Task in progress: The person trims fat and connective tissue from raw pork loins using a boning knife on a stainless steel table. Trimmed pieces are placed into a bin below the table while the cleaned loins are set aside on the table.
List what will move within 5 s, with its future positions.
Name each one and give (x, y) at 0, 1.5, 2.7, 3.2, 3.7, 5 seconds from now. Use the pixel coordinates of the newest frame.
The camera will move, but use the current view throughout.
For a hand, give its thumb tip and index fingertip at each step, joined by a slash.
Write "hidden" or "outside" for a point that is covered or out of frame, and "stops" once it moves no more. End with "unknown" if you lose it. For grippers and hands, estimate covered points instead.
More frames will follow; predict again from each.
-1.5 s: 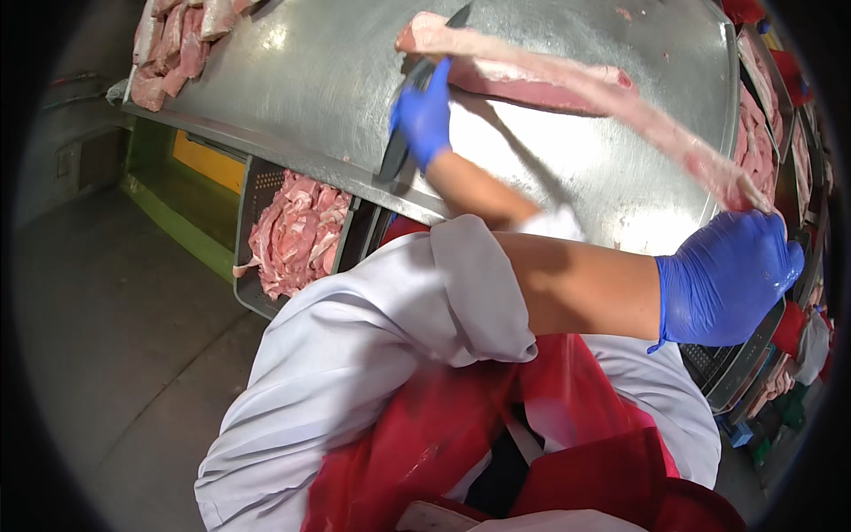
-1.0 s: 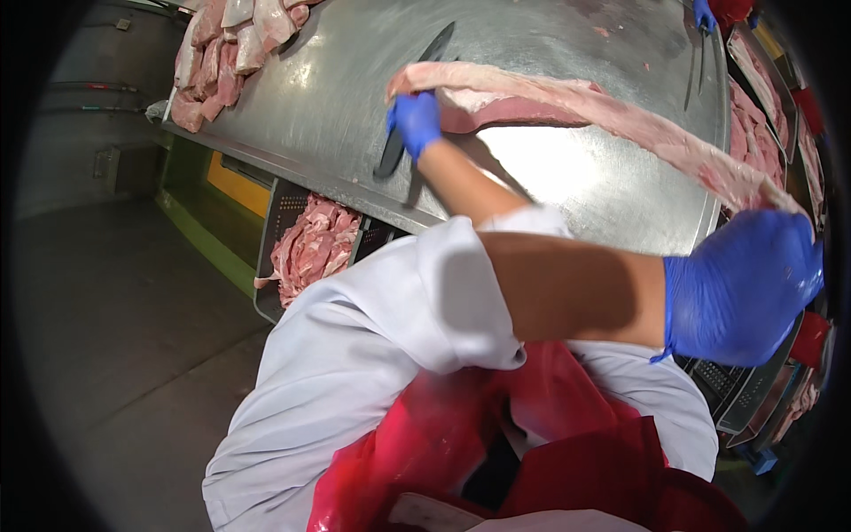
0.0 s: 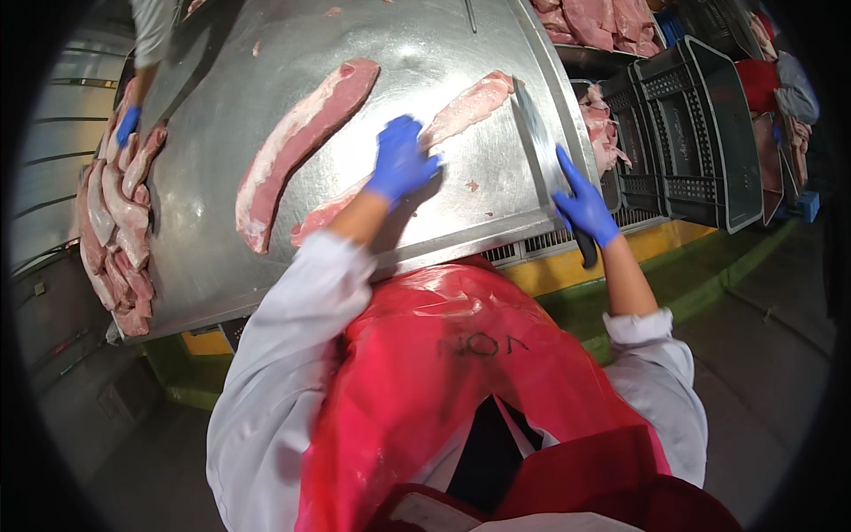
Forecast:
black-handled knife: (548, 162) (419, 164) (614, 192) (508, 121) (508, 121) (479, 234)
honing steel rod: (471, 15) (471, 15) (471, 15) (471, 15) (471, 15) (463, 163)
small fatty pork scrap: hidden (499, 96) (505, 83) (261, 289) hidden hidden
left hand: (435, 156)/(419, 129) (414, 186)/(410, 178) (518, 108)/(516, 104) (265, 281)/(258, 282) (270, 277)/(237, 272) (424, 220)/(411, 217)
right hand: (560, 198)/(557, 149) (471, 189)/(436, 161) (598, 239)/(625, 209) (503, 77)/(517, 43) (501, 16)/(506, 25) (501, 251)/(490, 209)

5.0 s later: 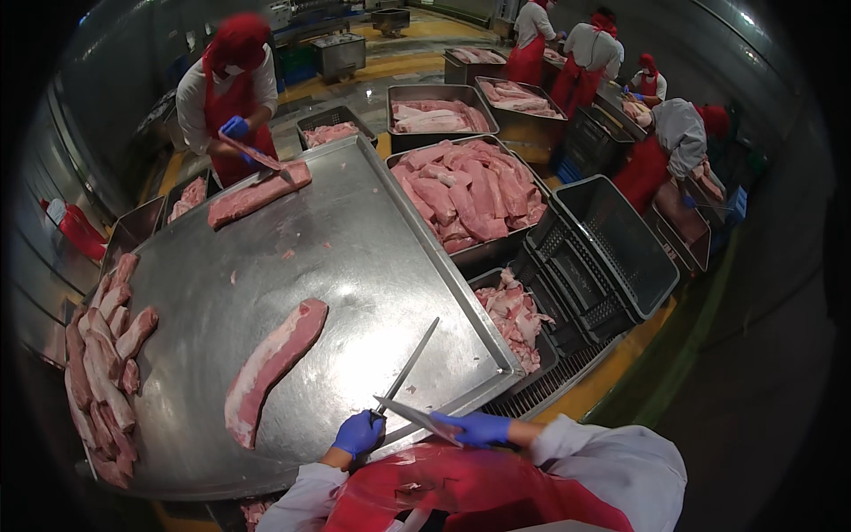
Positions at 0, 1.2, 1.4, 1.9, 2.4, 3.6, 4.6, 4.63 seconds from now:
black-handled knife: (425, 422) (473, 329) (324, 319) (339, 361) (436, 299) (345, 383) (310, 326) (310, 321)
honing steel rod: (404, 371) (275, 357) (304, 374) (367, 399) (380, 286) (390, 282) stops
left hand: (382, 420)/(372, 420) (289, 437)/(292, 444) (273, 438)/(268, 434) (315, 453)/(314, 445) (383, 330)/(379, 325) (279, 375)/(262, 362) (304, 320)/(302, 325) (303, 316)/(301, 321)
right hand: (450, 430)/(431, 401) (454, 346)/(454, 335) (362, 359)/(363, 343) (359, 377)/(360, 395) (439, 323)/(439, 324) (379, 407)/(365, 375) (324, 347)/(319, 322) (321, 346)/(316, 321)

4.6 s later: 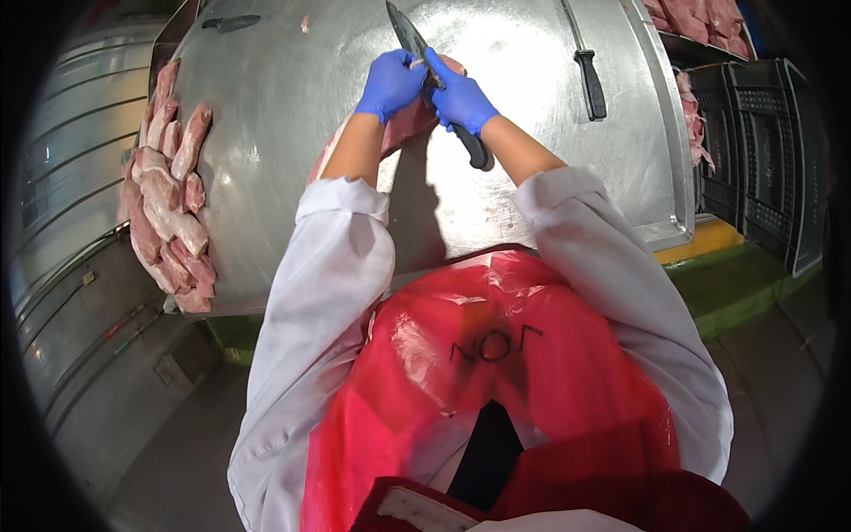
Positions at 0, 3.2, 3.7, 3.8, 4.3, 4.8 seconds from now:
black-handled knife: (431, 76) (343, 249) (311, 235) (329, 230) (342, 229) (417, 70)
long curved pork loin: (402, 124) (402, 124) (402, 124) (402, 124) (402, 124) (375, 136)
right hand: (446, 112)/(439, 74) (355, 251)/(324, 231) (325, 238)/(299, 222) (335, 233)/(313, 213) (352, 236)/(338, 218) (406, 80)/(401, 41)

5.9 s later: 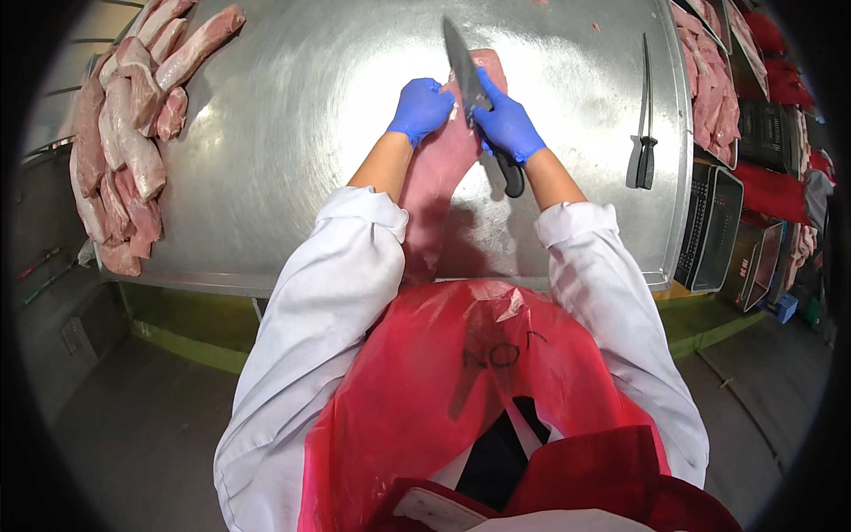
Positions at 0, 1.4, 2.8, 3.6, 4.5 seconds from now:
black-handled knife: (476, 98) (432, 115) (539, 264) (513, 205) (554, 262)
left hand: (449, 96)/(442, 106) (299, 327)/(296, 317) (397, 181)/(390, 175) (470, 144)/(467, 150) (341, 264)/(341, 257)
right hand: (478, 114)/(481, 75) (432, 122)/(426, 77) (560, 296)/(550, 247) (521, 217)/(511, 176) (576, 265)/(549, 237)

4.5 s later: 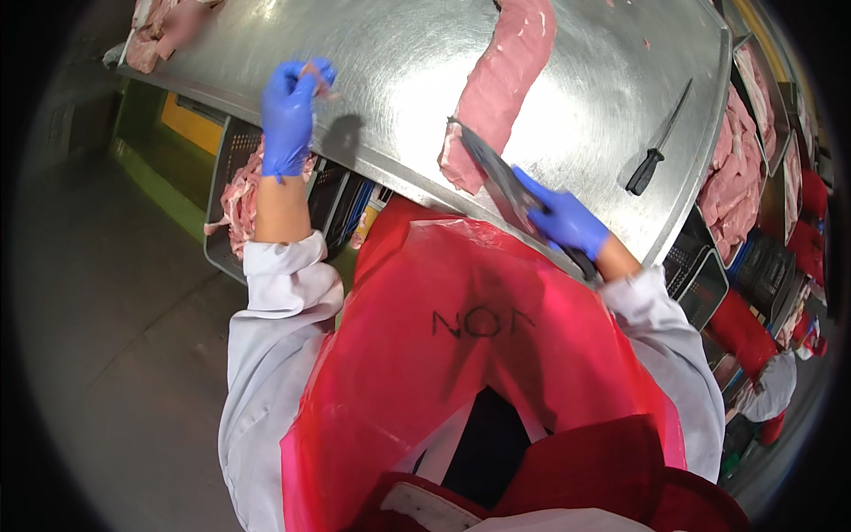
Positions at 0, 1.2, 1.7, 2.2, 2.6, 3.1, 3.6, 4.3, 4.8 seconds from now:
black-handled knife: (512, 197) (484, 196) (497, 38) (552, 183) (623, 231) (603, 271) (625, 253) (538, 129) (522, 97)
long curved pork loin: (503, 82) (503, 82) (503, 82) (503, 82) (493, 57) (484, 33) (771, 130) hidden hidden
small pork trimming: (318, 80) (409, 154) hidden hidden hidden hidden hidden hidden hidden
lean pork loin half: hidden hidden hidden (415, 76) (777, 94) hidden hidden hidden hidden
left hand: (316, 64)/(319, 64) (400, 147)/(399, 148) (495, 135)/(471, 94) (419, 60)/(409, 44) unknown
right hand: (534, 211)/(517, 170) (525, 211)/(492, 181) (525, 66)/(503, 28) (563, 216)/(564, 176) (605, 267)/(637, 240) (581, 306)/(608, 283) (601, 288)/(631, 267) (543, 168)/(558, 129) (514, 129)/(539, 99)

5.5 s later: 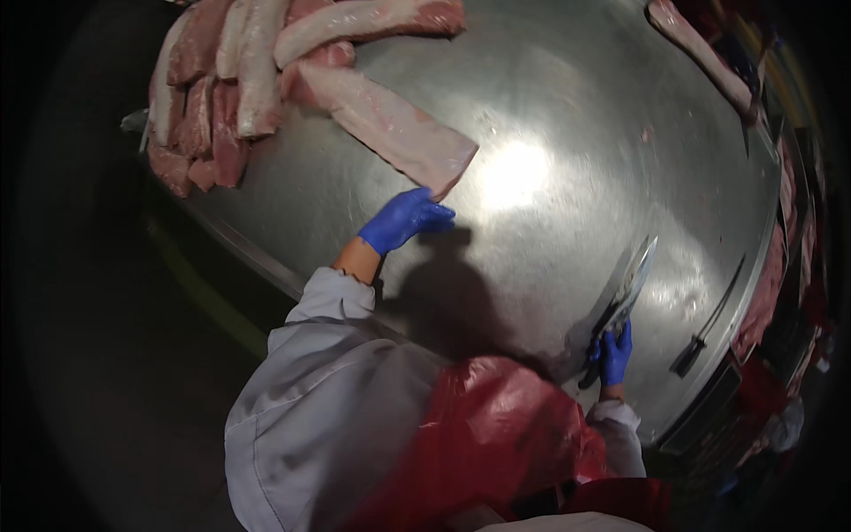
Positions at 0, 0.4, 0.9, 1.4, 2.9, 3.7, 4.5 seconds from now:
black-handled knife: (621, 309) (619, 330) (627, 328) (637, 254) (598, 307) (582, 411) (658, 375)
fat-covered pork loin: (386, 126) (458, 190) (566, 265) (583, 280) (583, 280) (584, 273) (587, 305)
left hand: (427, 191)/(444, 195) (447, 213)/(449, 148) (568, 268)/(549, 207) (597, 214)/(586, 170) (604, 232)/(607, 191) (601, 280)/(587, 227) (626, 242)/(621, 224)
right hand: (606, 333)/(617, 314) (603, 349)/(614, 335) (611, 354)/(619, 337) (629, 268)/(654, 236) (595, 325)/(610, 289) (579, 439)/(594, 415) (648, 391)/(671, 369)

